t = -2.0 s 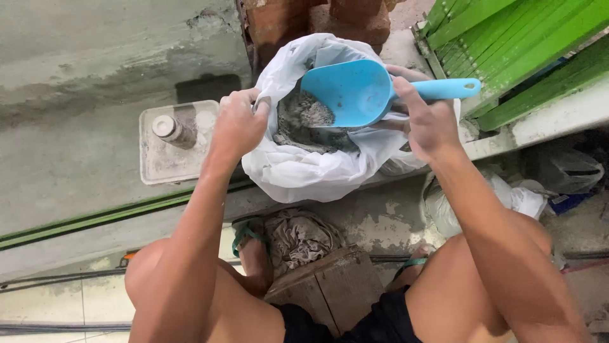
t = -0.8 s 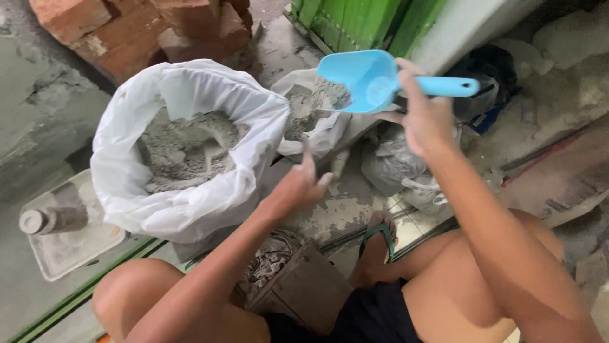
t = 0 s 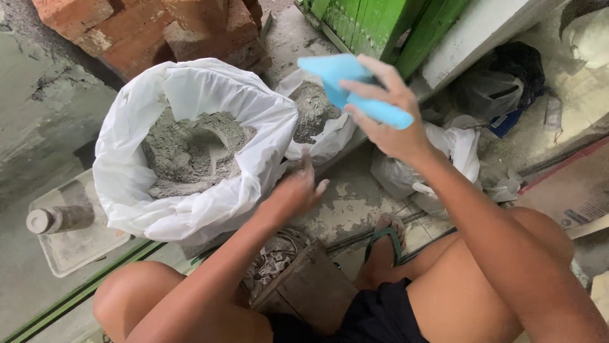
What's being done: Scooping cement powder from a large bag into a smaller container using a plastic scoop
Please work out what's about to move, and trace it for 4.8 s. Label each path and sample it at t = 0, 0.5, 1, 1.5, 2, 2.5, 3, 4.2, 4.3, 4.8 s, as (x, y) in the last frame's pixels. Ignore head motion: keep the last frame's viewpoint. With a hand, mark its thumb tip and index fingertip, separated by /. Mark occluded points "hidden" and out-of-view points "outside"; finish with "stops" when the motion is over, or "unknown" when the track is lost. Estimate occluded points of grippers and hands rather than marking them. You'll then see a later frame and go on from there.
blue plastic scoop: (346, 82) (298, 77) (213, 160) (198, 152) (229, 111) (349, 49) (361, 88) (303, 75) (265, 109) (207, 159)
left hand: (328, 182)/(306, 148) (323, 226)/(313, 188) (113, 177)/(107, 170) (137, 178)/(138, 164) (112, 154)/(100, 138) (272, 151)/(262, 118) (332, 183)/(304, 146) (321, 233)/(308, 191) (296, 239)/(294, 226) (161, 189)/(140, 197)
right hand: (349, 106)/(345, 82) (339, 97)/(334, 48) (221, 172)/(206, 155) (209, 144)/(206, 123) (257, 97)/(254, 82) (398, 51)/(390, 33) (379, 83)/(382, 69) (344, 100)/(344, 48) (298, 130)/(292, 86) (213, 174)/(190, 161)

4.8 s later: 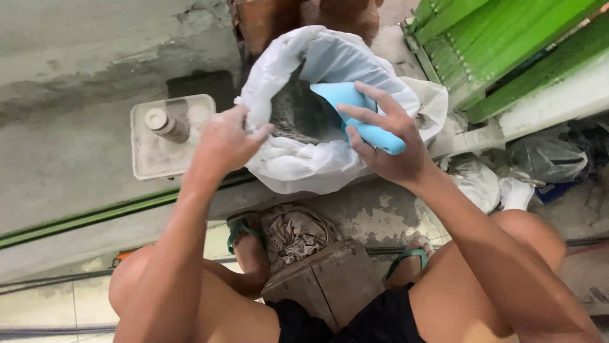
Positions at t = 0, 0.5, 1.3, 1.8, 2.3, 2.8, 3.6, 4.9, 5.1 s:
blue plastic scoop: (352, 111) (327, 115) (380, 84) (487, 69) (483, 107) (437, 106) (454, 95) (412, 79) (372, 104)
left hand: (273, 130)/(248, 131) (272, 121)/(267, 118) (291, 84)/(281, 67) (391, 97)/(403, 82) (403, 172)/(395, 131) (418, 182)/(398, 162) (387, 139)/(363, 154) (363, 183)/(358, 180) (282, 88)/(263, 66)
right hand: (350, 126)/(337, 107) (346, 108)/(339, 96) (431, 79)/(415, 68) (552, 86)/(531, 71) (510, 111)/(503, 99) (437, 123)/(431, 109) (468, 99)/(459, 86) (437, 98)/(440, 65) (385, 139)/(371, 115)

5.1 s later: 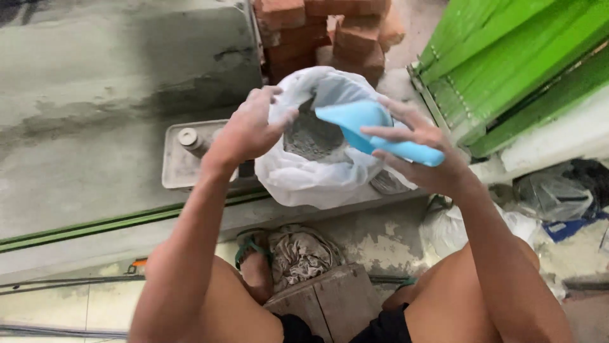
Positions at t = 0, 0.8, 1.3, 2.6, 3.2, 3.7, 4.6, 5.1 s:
blue plastic scoop: (366, 126) (323, 124) (330, 117) (352, 106) (491, 90) (495, 129) (460, 117) (437, 126)
left hand: (293, 111)/(281, 94) (280, 134)/(279, 135) (273, 145)/(266, 149) (277, 116)/(273, 116) (405, 168)/(413, 148) (401, 189)/(384, 155) (370, 163)/(368, 181) (368, 168)/(363, 167)
right hand: (378, 156)/(365, 134) (335, 148)/(326, 132) (341, 139)/(331, 122) (393, 98)/(379, 95) (541, 109)/(516, 102) (509, 135)/(494, 130) (445, 130)/(450, 116) (434, 126)/(432, 112)

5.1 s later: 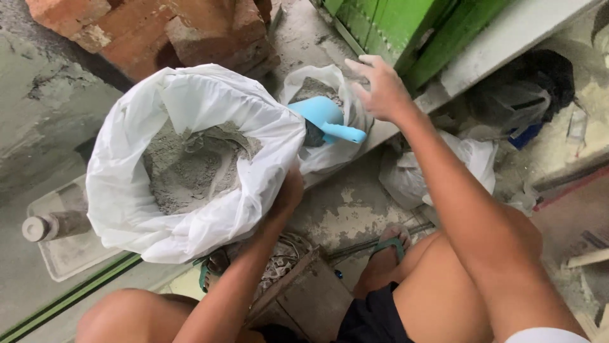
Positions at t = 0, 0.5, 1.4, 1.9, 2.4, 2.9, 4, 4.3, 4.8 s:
blue plastic scoop: (322, 118) (322, 118) (322, 118) (331, 126) (323, 123) (360, 102) (180, 216) (170, 212) (178, 188)
left hand: (295, 159)/(292, 156) (300, 185)/(297, 170) (312, 157)/(307, 155) (318, 161)/(311, 155) (319, 161)/(311, 157) (318, 173)/(309, 171) (142, 218)/(144, 220) (144, 219)/(157, 203) (121, 229)/(136, 199)
right hand: (350, 85)/(344, 64) (335, 77)/(332, 73) (365, 81)/(358, 80) (355, 153)/(354, 116) (326, 127)/(323, 107) (412, 79)/(408, 59) (239, 193)/(209, 187) (212, 199)/(188, 187) (212, 152)/(208, 130)

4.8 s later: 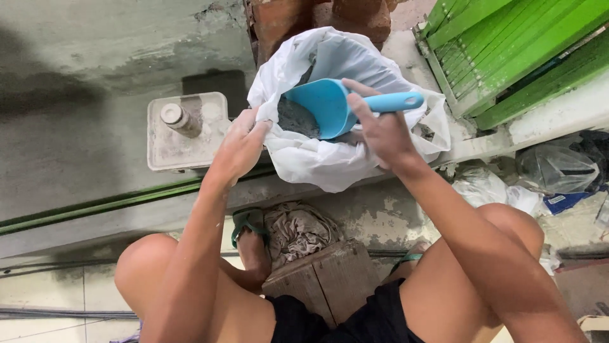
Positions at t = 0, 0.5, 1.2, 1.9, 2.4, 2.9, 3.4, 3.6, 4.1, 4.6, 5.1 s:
blue plastic scoop: (331, 107) (356, 86) (443, 76) (493, 123) (448, 123) (470, 106) (553, 90) (544, 84) (365, 92) (344, 109) (347, 102)
left hand: (270, 123)/(274, 111) (266, 115)/(274, 110) (328, 85)/(317, 54) (414, 167)/(409, 139) (425, 184)/(413, 155) (418, 176)/(412, 144) (423, 201)/(418, 149) (409, 220)/(411, 177) (265, 107)/(241, 85) (276, 123)/(268, 125) (275, 111)/(270, 122)
right hand: (355, 94)/(350, 80) (393, 69)/(378, 65) (518, 78)/(485, 71) (554, 130)/(531, 124) (469, 120)/(474, 105) (482, 122)/(488, 97) outside outside (369, 135)/(364, 93) (340, 137)/(326, 121) (351, 128)/(336, 113)

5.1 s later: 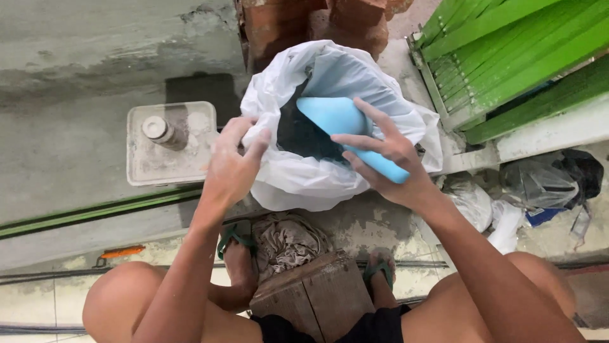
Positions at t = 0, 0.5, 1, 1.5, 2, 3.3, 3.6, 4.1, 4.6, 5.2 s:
blue plastic scoop: (343, 125) (326, 142) (330, 136) (351, 112) (395, 95) (450, 139) (473, 123) (507, 106) (367, 131) (334, 140)
left hand: (267, 136)/(261, 145) (269, 138)/(277, 132) (268, 137)/(274, 118) (262, 131)/(275, 122) (275, 107)/(254, 88) (410, 178)/(391, 145) (398, 186)/(388, 148) (411, 231)/(404, 186) (267, 113)/(236, 92) (266, 113)/(268, 120)
right hand: (347, 156)/(332, 140) (334, 169)/(317, 157) (345, 136)/(330, 124) (390, 105)/(377, 96) (464, 102)/(438, 88) (448, 158)/(448, 139) (480, 138)/(505, 110) (559, 134)/(564, 91) (381, 164)/(373, 146) (340, 170)/(326, 158)

